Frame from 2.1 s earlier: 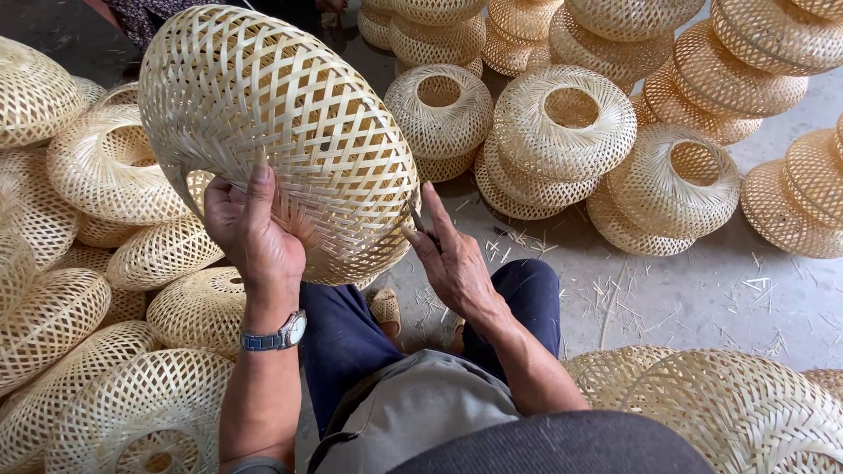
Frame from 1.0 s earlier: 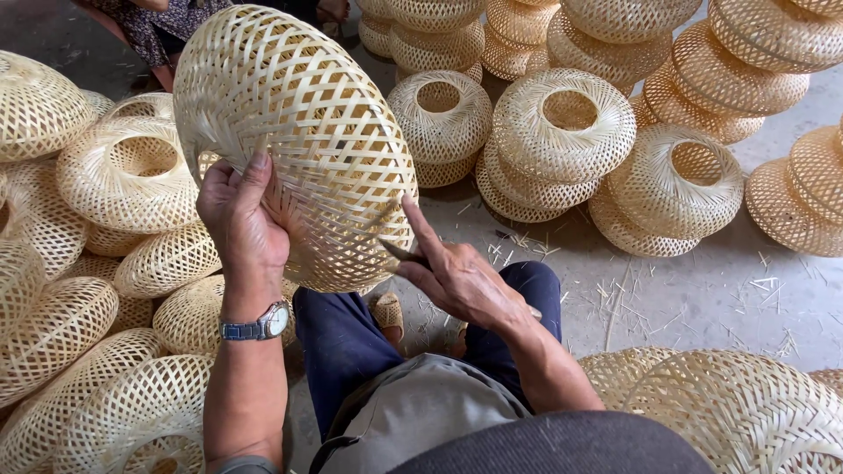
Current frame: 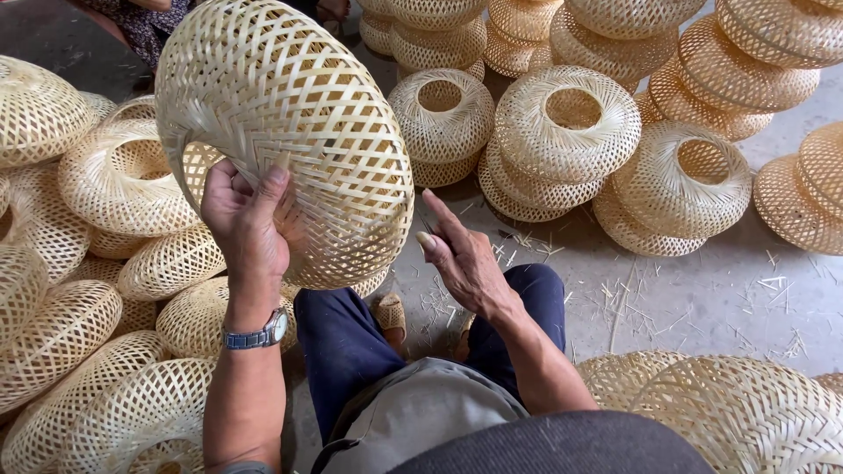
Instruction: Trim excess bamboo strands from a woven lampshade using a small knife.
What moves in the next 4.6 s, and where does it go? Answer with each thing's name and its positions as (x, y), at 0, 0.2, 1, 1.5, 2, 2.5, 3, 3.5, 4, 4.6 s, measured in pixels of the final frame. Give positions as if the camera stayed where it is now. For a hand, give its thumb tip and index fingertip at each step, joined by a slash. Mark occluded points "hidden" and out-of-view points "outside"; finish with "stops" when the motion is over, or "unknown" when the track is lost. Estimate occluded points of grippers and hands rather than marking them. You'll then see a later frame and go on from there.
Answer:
large woven bamboo lampshade: (285, 140) (279, 146) (239, 157) (234, 160) (244, 163) (239, 162) (247, 165) (247, 159) (259, 161) (278, 143)
small knife: (436, 234) (429, 247) (386, 239) (482, 280) (370, 242) (476, 280) (436, 256) (399, 233) hidden hidden
left hand: (278, 169)/(258, 152) (287, 176)/(265, 161) (305, 195)/(268, 193) (309, 201)/(267, 189) (309, 200)/(272, 192) (311, 200)/(276, 190) (290, 199)/(266, 197) (289, 200)/(267, 197) (295, 199)/(278, 198) (240, 167)/(241, 165)
right hand: (423, 239)/(430, 190) (396, 256)/(403, 209) (377, 253)/(386, 195) (378, 246)/(348, 205) (367, 256)/(354, 205) (365, 248)/(341, 206) (458, 188)/(467, 151) (389, 248)/(405, 181) (376, 245)/(359, 199) (453, 214)/(465, 171)

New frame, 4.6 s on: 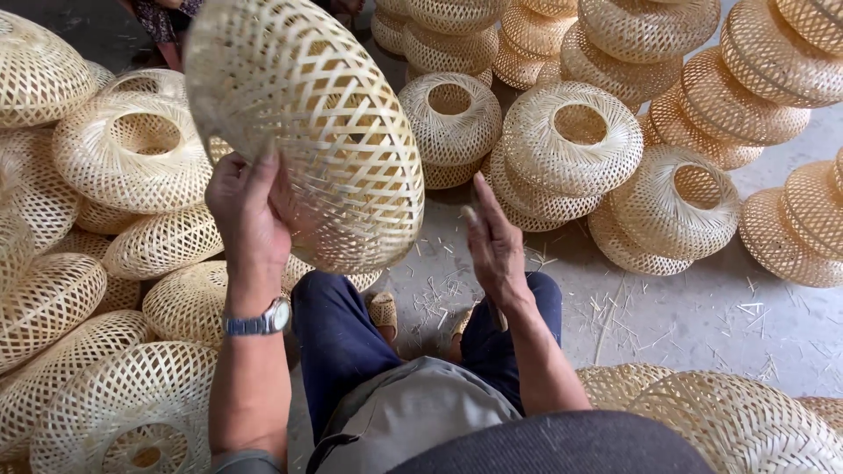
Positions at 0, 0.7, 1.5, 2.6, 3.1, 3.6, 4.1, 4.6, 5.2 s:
large woven bamboo lampshade: (304, 132) (317, 144) (317, 141) (319, 142) (312, 133) (302, 125) (279, 105) (256, 122) (244, 121)
small knife: hidden (435, 232) (429, 246) (421, 240) (449, 236) (447, 223) (458, 240) hidden hidden
left hand: (266, 153)/(264, 150) (300, 150)/(289, 148) (304, 154)/(293, 138) (307, 147)/(294, 139) (308, 150)/(290, 136) (319, 171)/(296, 152) (295, 172)/(264, 133) (288, 140)/(257, 133) (295, 144)/(254, 135)
right hand: (468, 217)/(483, 176) (411, 229)/(420, 195) (408, 249)/(417, 220) (409, 246)/(417, 210) (419, 233)/(430, 206) (405, 225)/(422, 192) (417, 224)/(433, 190) (428, 233)/(429, 194) (383, 239)/(375, 187)

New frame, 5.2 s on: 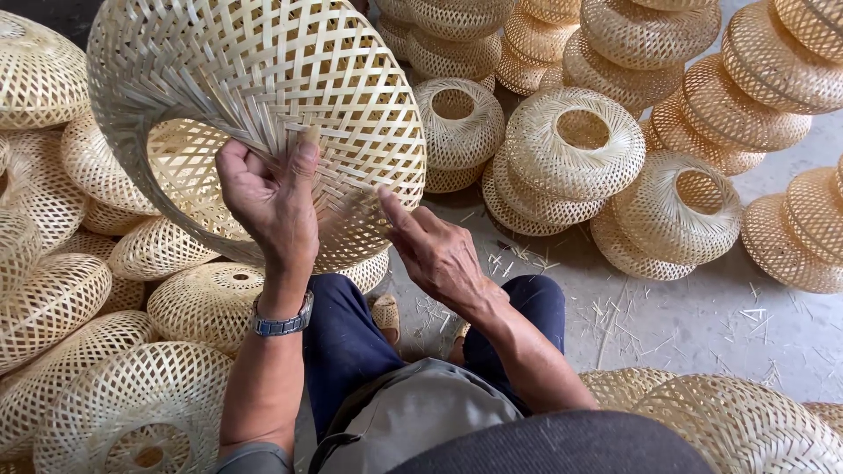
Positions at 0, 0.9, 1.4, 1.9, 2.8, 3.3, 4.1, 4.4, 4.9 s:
large woven bamboo lampshade: (257, 118) (219, 134) (247, 139) (226, 139) (270, 137) (279, 146) (312, 174) (311, 167) (288, 167)
small knife: hidden (413, 259) hidden hidden (412, 238) (456, 261) (510, 289) (461, 231) (417, 218)
left hand: (307, 142)/(266, 133) (329, 173)/(283, 161) (334, 174)/(292, 164) (321, 167)/(283, 155) (329, 162)/(302, 154) (329, 174)/(305, 157) (258, 176)/(278, 156) (291, 177)/(292, 175) (297, 189)/(293, 178)
right hand: (389, 238)/(383, 187) (375, 217)/(396, 156) (390, 225)/(385, 185) (417, 229)/(411, 194) (402, 252)/(421, 188) (401, 248)/(391, 206) (524, 211)/(541, 183) (456, 244)/(474, 195) (414, 237)/(427, 177)

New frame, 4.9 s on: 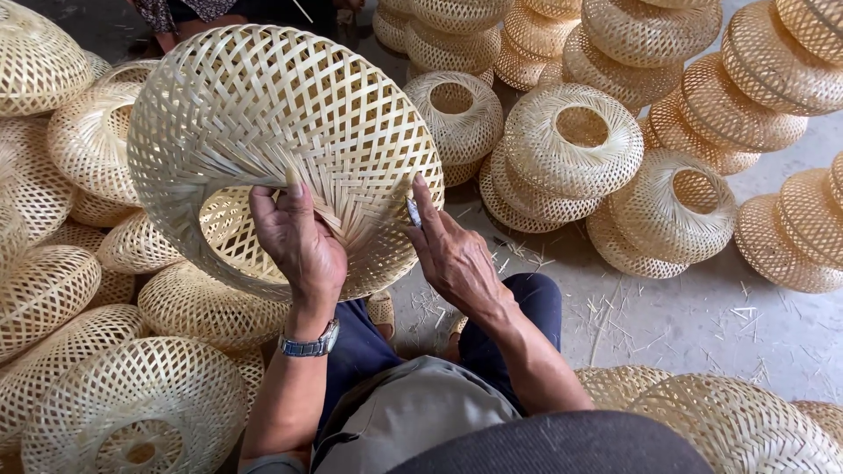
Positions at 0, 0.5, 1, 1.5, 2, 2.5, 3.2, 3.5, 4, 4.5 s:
large woven bamboo lampshade: (285, 162) (299, 179) (282, 179) (285, 182) (293, 189) (293, 194) (276, 206) (252, 190) (235, 194) (243, 201)
small knife: (415, 216) (507, 277) (466, 216) (401, 240) (460, 292) (442, 291) (467, 324) (408, 256) (374, 235) (479, 292)
left hand: (293, 184)/(290, 173) (291, 180)/(288, 179) (253, 178)/(256, 173) (255, 188)/(259, 188) (253, 196)/(260, 187) (266, 212)/(265, 195) (261, 193)/(254, 174) (282, 194)/(275, 189) (290, 199)/(282, 194) (283, 195)/(272, 184)
right hand: (412, 235)/(426, 175) (420, 250)/(397, 212) (462, 224)/(476, 181) (401, 259)/(396, 207) (410, 236)/(435, 187) (397, 235)/(421, 198) (435, 232)/(448, 201) (397, 266)/(409, 214) (375, 255)/(374, 193) (382, 263)/(356, 224)

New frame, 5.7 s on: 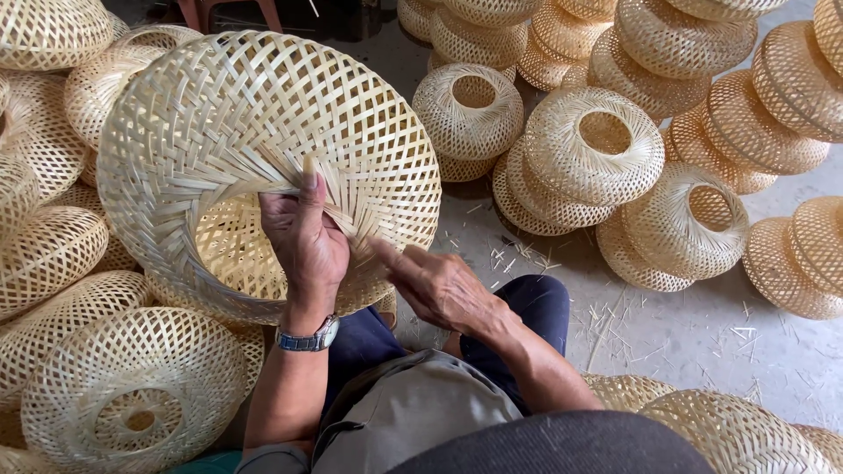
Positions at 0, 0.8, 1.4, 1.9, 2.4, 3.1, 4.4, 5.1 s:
large woven bamboo lampshade: (269, 176) (281, 181) (287, 157) (280, 160) (267, 170) (281, 171) (277, 152) (295, 154)
small knife: hidden (503, 299) (419, 248) (425, 227) (506, 284) hidden hidden hidden
left hand: (309, 179)/(301, 169) (325, 179)/(320, 167) (311, 169)/(303, 156) (324, 171)/(316, 166) (337, 171)/(334, 170) (343, 186)/(338, 177) (367, 188)/(365, 193) (380, 193)/(372, 204)
right hand: (389, 283)/(375, 236) (401, 256)/(387, 215) (413, 264)/(416, 202) (418, 242)/(439, 180) (384, 256)/(379, 190) (467, 174)/(470, 136) (398, 236)/(400, 188) (443, 217)/(438, 185)

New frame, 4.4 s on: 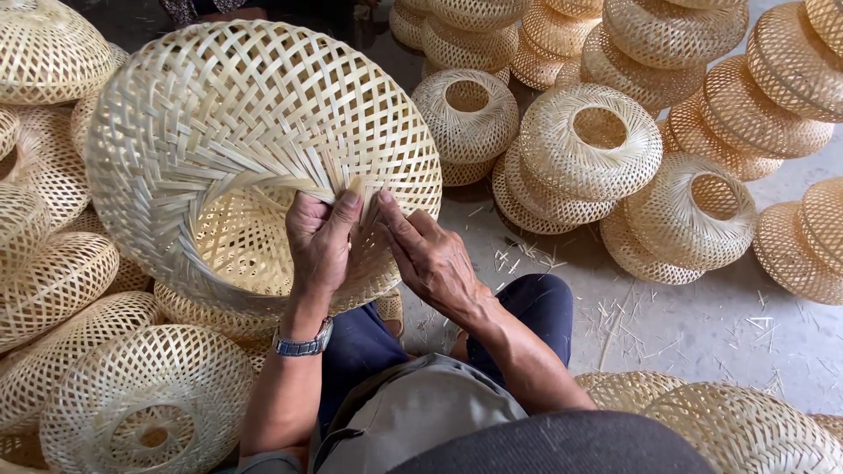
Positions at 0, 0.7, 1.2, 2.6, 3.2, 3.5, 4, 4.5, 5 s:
large woven bamboo lampshade: (262, 167) (280, 167) (293, 164) (332, 124) (335, 143) (336, 145) (341, 147) (323, 114) (322, 116)
small knife: hidden hidden (482, 249) (465, 269) (453, 240) (436, 232) (475, 231) (471, 264) (458, 285)
left hand: (352, 195)/(351, 200) (366, 199)/(360, 210) (356, 189)/(358, 177) (339, 149)/(313, 168) (332, 133)/(329, 133) (340, 138)/(335, 130) (336, 142)/(336, 132) (361, 158)/(353, 149) (311, 121)/(302, 107)
right hand: (387, 239)/(383, 193) (432, 218)/(422, 187) (413, 248)/(405, 189) (420, 248)/(455, 195) (428, 233)/(436, 210) (411, 231)/(422, 204) (443, 218)/(449, 202) (441, 208)/(456, 169) (435, 231)/(453, 192)

